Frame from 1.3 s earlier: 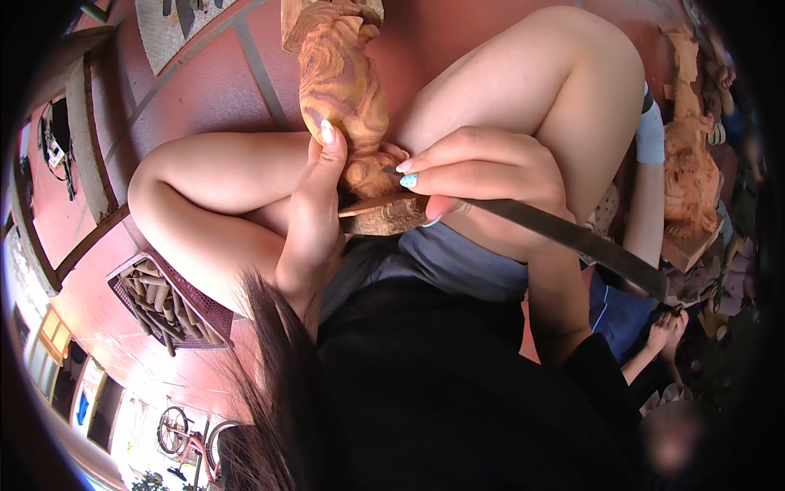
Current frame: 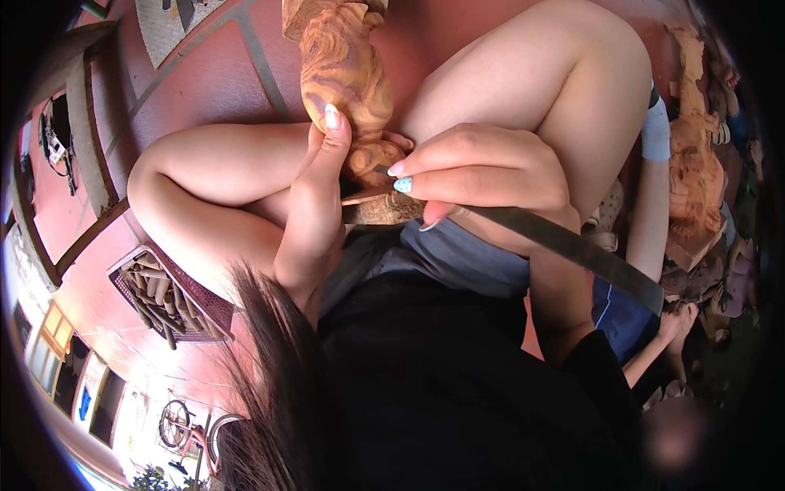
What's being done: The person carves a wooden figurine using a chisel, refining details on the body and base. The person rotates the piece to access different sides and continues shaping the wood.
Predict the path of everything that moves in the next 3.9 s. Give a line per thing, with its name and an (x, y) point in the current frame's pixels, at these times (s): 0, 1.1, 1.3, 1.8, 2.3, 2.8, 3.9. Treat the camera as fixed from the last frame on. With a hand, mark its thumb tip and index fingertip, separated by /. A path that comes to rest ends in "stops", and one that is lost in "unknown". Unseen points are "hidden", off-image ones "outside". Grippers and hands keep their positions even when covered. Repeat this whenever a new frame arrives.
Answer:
carved wooden figurine: (351, 104) (336, 112) (329, 114) (326, 117) (325, 120) (318, 118) (323, 123)
long flat metal chisel: (527, 225) (508, 80) (497, 97) (464, 78) (400, 67) (360, 65) (397, 70)
left hand: (331, 109)/(374, 110) (344, 209)/(350, 120) (339, 211)/(350, 122) (340, 212)/(349, 123) (353, 196)/(361, 135) (351, 202)/(355, 125) (345, 202)/(379, 169)
right hand: (434, 206)/(427, 188) (390, 131)/(379, 137) (360, 152)/(357, 149) (354, 149)/(353, 152) (340, 149)/(343, 151) (330, 145)/(337, 146) (336, 161)/(347, 163)

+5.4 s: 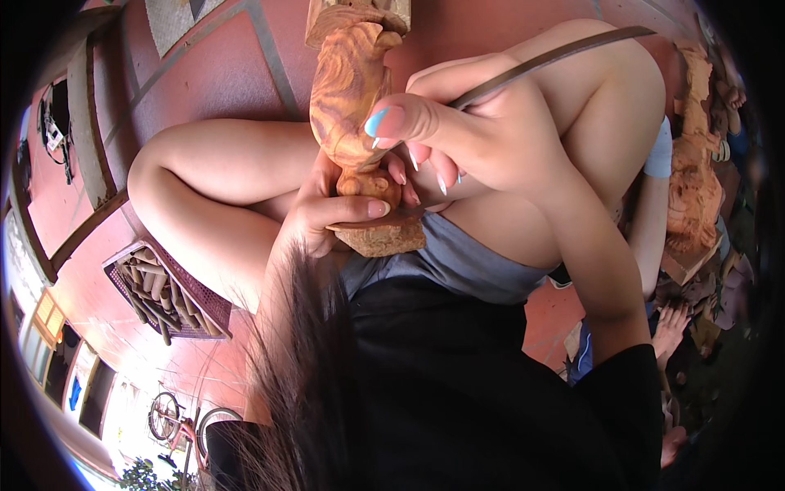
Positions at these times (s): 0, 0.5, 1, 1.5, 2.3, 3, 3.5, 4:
long flat metal chisel: (497, 83) (499, 94) (501, 114) (500, 124) (515, 136) (516, 149) (501, 204) (531, 198)
left hand: (380, 210)/(390, 142) (380, 209)/(388, 141) (383, 209)/(387, 143) (379, 209)/(384, 140) (379, 207)/(383, 137) (363, 196)/(381, 135) (300, 128)/(394, 159) (326, 135)/(386, 145)
right hand: (370, 109)/(384, 148) (369, 107)/(387, 152) (377, 119)/(384, 156) (379, 129)/(385, 154) (402, 130)/(411, 166) (398, 149)/(416, 174) (421, 187)/(424, 200) (449, 169)/(443, 188)

